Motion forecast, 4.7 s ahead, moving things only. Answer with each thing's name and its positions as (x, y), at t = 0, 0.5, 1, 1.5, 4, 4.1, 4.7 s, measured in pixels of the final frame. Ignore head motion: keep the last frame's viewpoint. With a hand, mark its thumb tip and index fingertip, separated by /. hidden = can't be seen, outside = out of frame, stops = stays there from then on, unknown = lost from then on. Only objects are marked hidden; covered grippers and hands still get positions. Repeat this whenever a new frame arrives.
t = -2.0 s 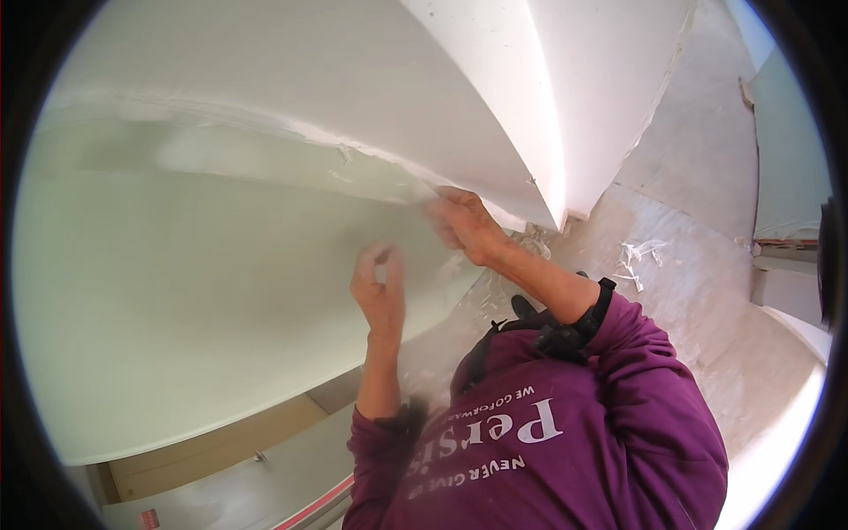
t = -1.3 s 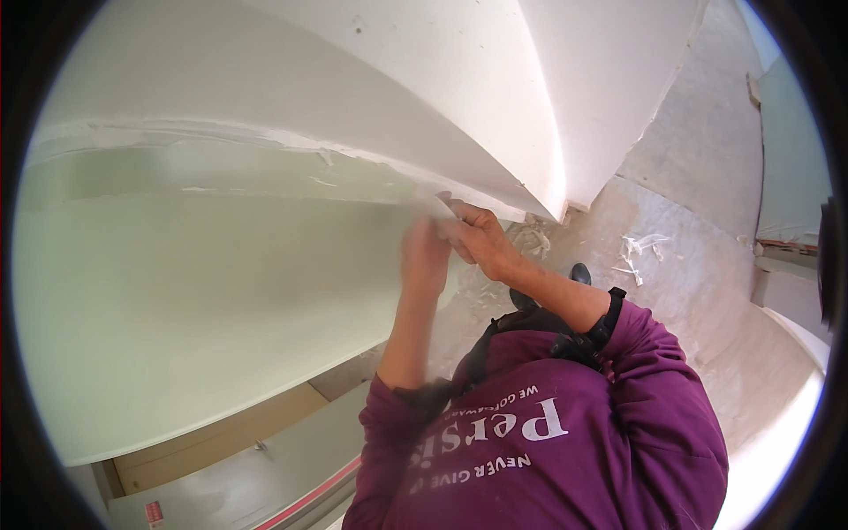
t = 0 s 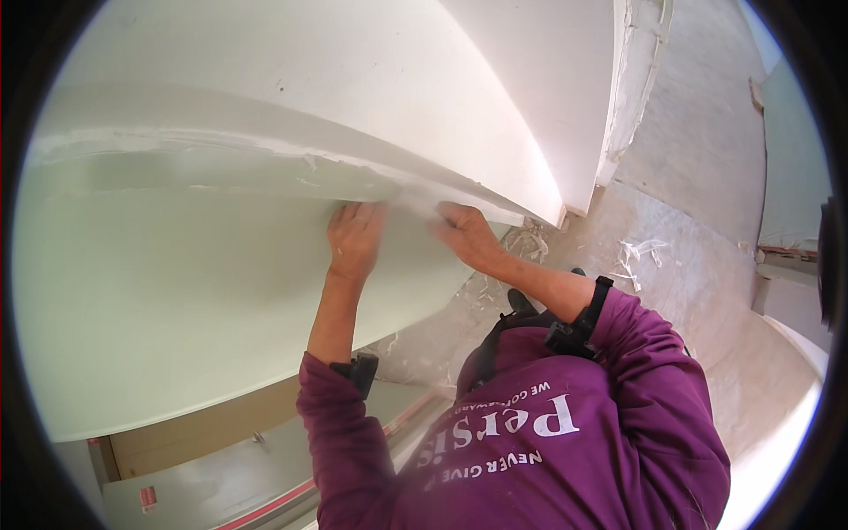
small metal scraper: (421, 204) (422, 204) (423, 207) (440, 206) (447, 184) (449, 184) (476, 201)
strip of white masking tape: hidden hidden hidden (449, 214) (458, 264) (459, 264) (469, 274)
left hand: (378, 212)/(383, 202) (375, 209)/(383, 196) (380, 207)/(380, 199) (447, 202)/(452, 189) (466, 220)/(471, 240) (466, 220)/(471, 241) (486, 240)/(486, 257)
right hand: (431, 226)/(435, 229) (432, 227)/(437, 230) (431, 225)/(440, 227) (442, 217)/(451, 219) (439, 182)/(446, 188) (440, 181)/(447, 188) (472, 204)/(475, 208)

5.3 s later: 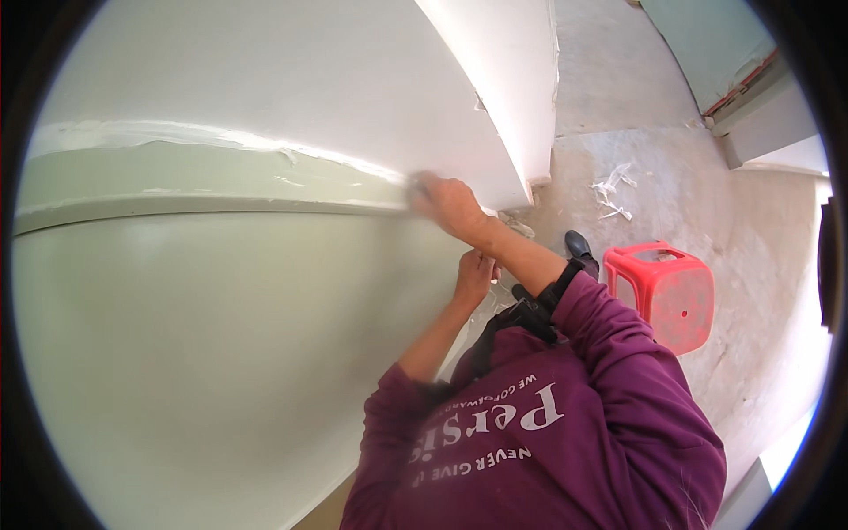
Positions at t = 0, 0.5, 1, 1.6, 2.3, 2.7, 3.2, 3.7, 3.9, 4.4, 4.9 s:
small metal scraper: (419, 185) (429, 191) (435, 197) (430, 203) (426, 202) (421, 200) (419, 206) (423, 212) (422, 215) (415, 215) (398, 203)
strip of white masking tape: (496, 282) (498, 289) (500, 291) (502, 292) (491, 289) (479, 272) (478, 281) (487, 210) stops
left hand: (492, 243)/(496, 262) (490, 255)/(495, 271) (491, 260)/(496, 277) (496, 263)/(502, 279) (483, 268)/(490, 284) (480, 272)/(484, 287) (477, 278)/(477, 289) (412, 252)/(418, 237) (397, 221)/(407, 208) (393, 220)/(399, 210) (389, 218)/(396, 212)
right hand: (415, 194)/(426, 189) (427, 197)/(431, 199) (433, 200)/(435, 205) (424, 215)/(425, 199) (421, 213)/(421, 200) (418, 214)/(415, 197) (418, 215)/(425, 209) (421, 223)/(426, 217) (420, 224)/(423, 218) (415, 224)/(422, 220) (397, 220)/(404, 209)

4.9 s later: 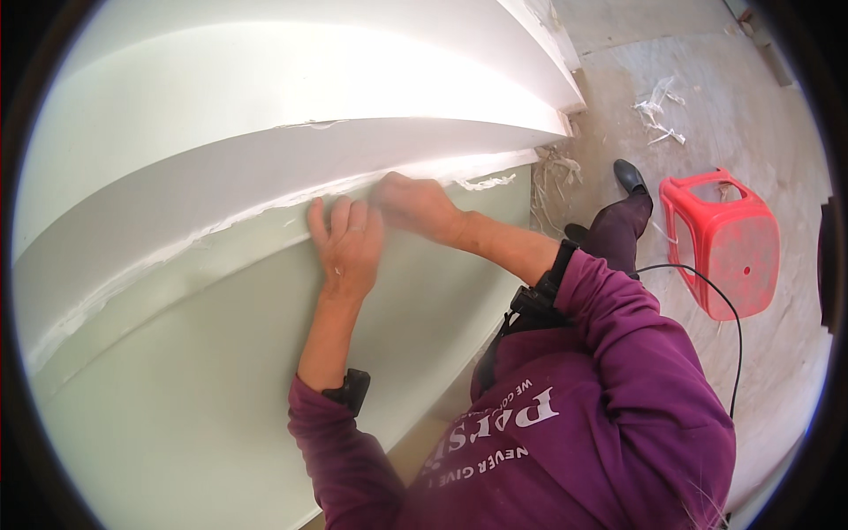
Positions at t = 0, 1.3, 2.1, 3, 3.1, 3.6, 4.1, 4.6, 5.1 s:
small metal scraper: (379, 199) (368, 209) (371, 213) (357, 224) (354, 228) (361, 233) (352, 244) (342, 256) (428, 227)
left hand: (367, 222)/(371, 217) (359, 232)/(364, 223) (351, 230)/(355, 232) (340, 250)/(343, 242) (331, 249)/(334, 239) (334, 250)/(338, 246) (324, 249)/(328, 235) (311, 256)/(315, 239) (395, 290)/(394, 276)
right hand: (384, 215)/(385, 204) (380, 221)/(377, 212) (377, 226)/(376, 215) (367, 238)/(365, 230) (368, 241)/(366, 232) (366, 244)/(362, 232) (363, 249)/(362, 243) (353, 264)/(354, 258) (421, 241)/(424, 242)

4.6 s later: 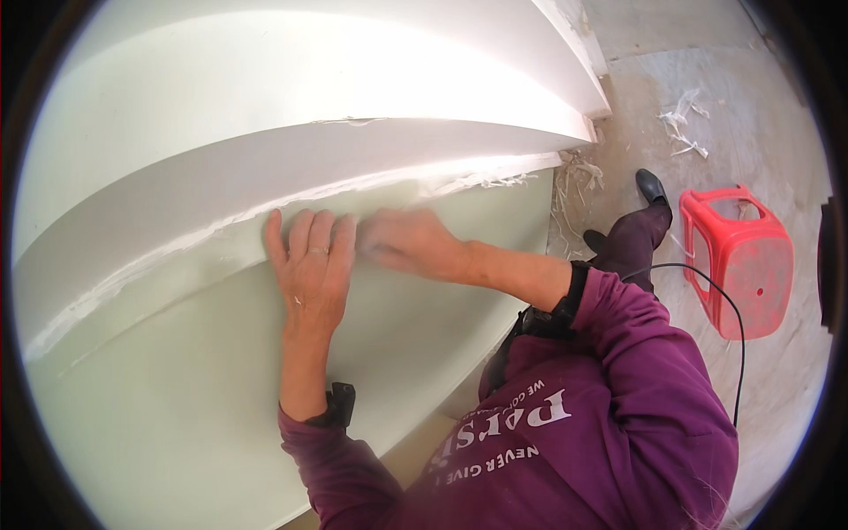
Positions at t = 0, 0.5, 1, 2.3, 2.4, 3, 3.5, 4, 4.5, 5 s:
small metal scraper: (364, 241) (450, 220) (469, 223) (464, 191) (451, 194) (495, 205) (538, 201) (522, 219) (466, 179) (458, 168)
strip of white masking tape: (505, 180) (505, 180) (489, 185) (520, 222) (525, 221) (526, 238) (541, 214) (539, 210) (538, 207) (537, 203)
left hand: (335, 239)/(339, 223) (413, 279)/(413, 266) (431, 204)/(448, 201) (481, 213)/(496, 215) (482, 215)/(495, 216) (498, 231)/(511, 236) (491, 214)/(499, 211) (452, 183)/(468, 175) (460, 179)/(473, 176) (478, 179)/(487, 168)
right hand: (375, 250)/(376, 244) (442, 234)/(445, 234) (462, 233)/(466, 237) (460, 199)/(481, 205) (451, 201)/(471, 205) (480, 193)/(496, 205) (532, 204)/(543, 213) (524, 225)/(538, 229) (458, 191)/(471, 178) (457, 171)/(467, 170)

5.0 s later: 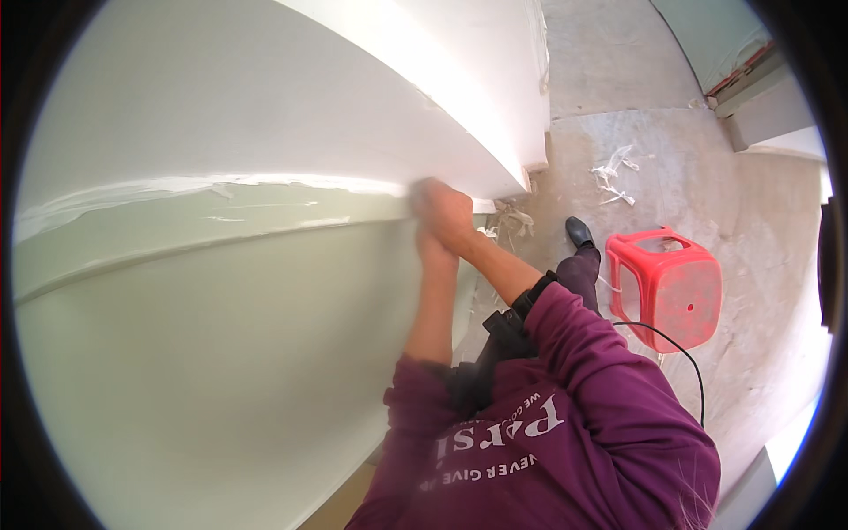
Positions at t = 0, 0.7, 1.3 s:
small metal scraper: (420, 195) (455, 199) (439, 200)
strip of white masking tape: (485, 233) (469, 252) hidden
left hand: (435, 208)/(442, 200) (441, 210)/(453, 215) (445, 222)/(455, 225)
right hand: (419, 197)/(428, 197) (448, 200)/(451, 202) (434, 207)/(438, 204)

